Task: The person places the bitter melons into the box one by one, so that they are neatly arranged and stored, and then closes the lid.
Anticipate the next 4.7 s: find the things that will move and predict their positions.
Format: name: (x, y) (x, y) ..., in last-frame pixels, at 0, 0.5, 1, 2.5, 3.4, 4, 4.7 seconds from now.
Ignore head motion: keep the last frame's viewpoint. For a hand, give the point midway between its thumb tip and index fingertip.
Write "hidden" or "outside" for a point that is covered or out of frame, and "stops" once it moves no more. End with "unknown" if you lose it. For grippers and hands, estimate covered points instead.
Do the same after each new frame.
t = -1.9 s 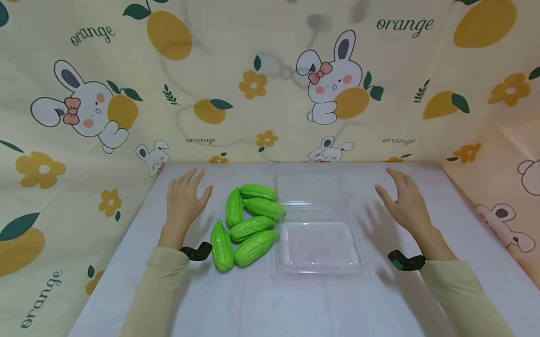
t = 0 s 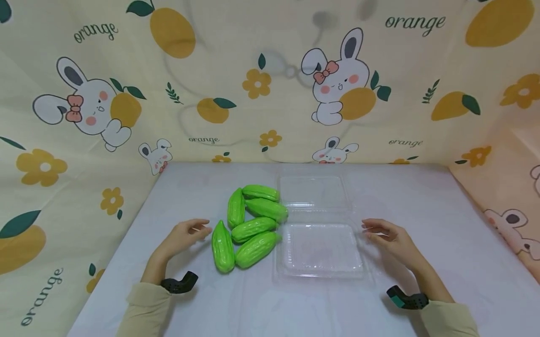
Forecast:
green bitter melon: (223, 248) (223, 248) (223, 248) (221, 231) (239, 221) (250, 223) (263, 225)
left hand: (215, 225) (221, 229) (226, 231) (221, 219) (237, 211) (248, 210) (261, 210)

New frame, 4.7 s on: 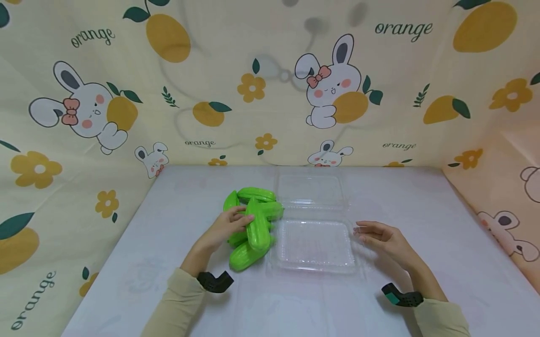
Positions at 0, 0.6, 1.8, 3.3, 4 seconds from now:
green bitter melon: (257, 227) (268, 225) (296, 226) (328, 233) (340, 239)
left hand: (255, 212) (267, 212) (296, 212) (331, 220) (343, 226)

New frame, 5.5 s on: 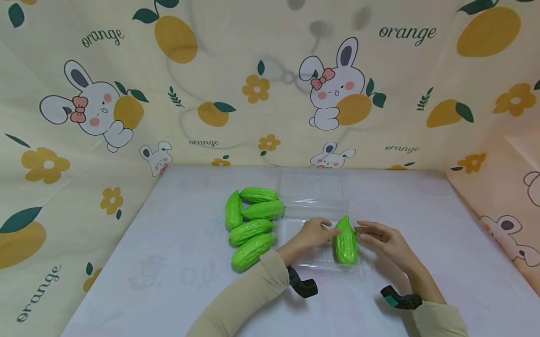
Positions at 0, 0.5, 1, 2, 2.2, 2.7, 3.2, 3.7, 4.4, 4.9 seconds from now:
left hand: (340, 229) (337, 227) (325, 218) (297, 208) (288, 207) (271, 206) (256, 203) (240, 201) (232, 203) (232, 205)

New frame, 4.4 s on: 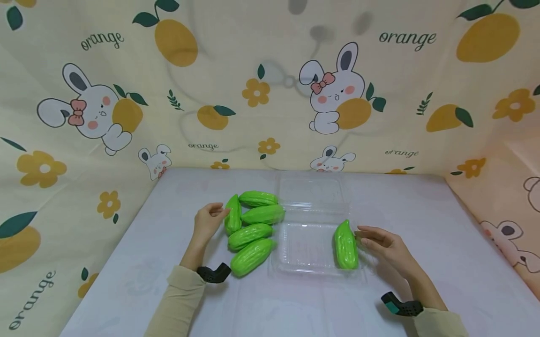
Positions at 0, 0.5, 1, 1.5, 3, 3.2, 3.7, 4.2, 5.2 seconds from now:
green bitter melon: (233, 214) (233, 214) (233, 214) (232, 214) (229, 210) (229, 210) (232, 208) (237, 207) (251, 212)
left hand: (231, 207) (231, 209) (233, 213) (235, 215) (231, 212) (231, 212) (234, 210) (238, 209) (251, 213)

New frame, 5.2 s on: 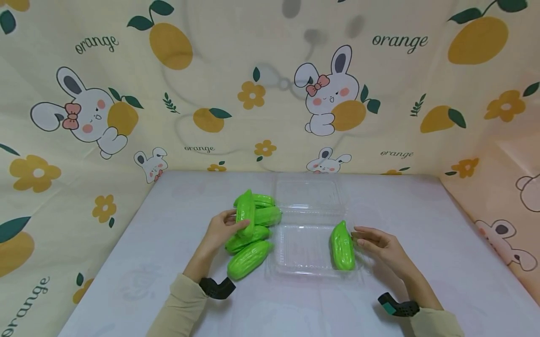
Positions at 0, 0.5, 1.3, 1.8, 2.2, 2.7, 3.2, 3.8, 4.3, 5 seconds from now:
green bitter melon: (246, 214) (251, 216) (260, 218) (272, 222) (282, 223) (289, 224) (295, 226) (302, 227) (309, 231) (319, 235)
left hand: (248, 215) (253, 217) (262, 218) (275, 222) (284, 224) (292, 224) (297, 225) (306, 228) (312, 231) (321, 235)

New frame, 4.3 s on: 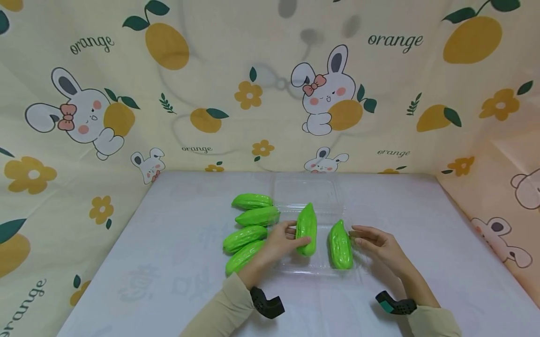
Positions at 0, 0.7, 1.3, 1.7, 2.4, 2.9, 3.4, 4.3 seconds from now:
green bitter melon: (306, 230) (316, 234) (318, 239) (319, 243) stops
left hand: (310, 231) (318, 234) (321, 238) (323, 241) (319, 243) (315, 238) (313, 236) (296, 224)

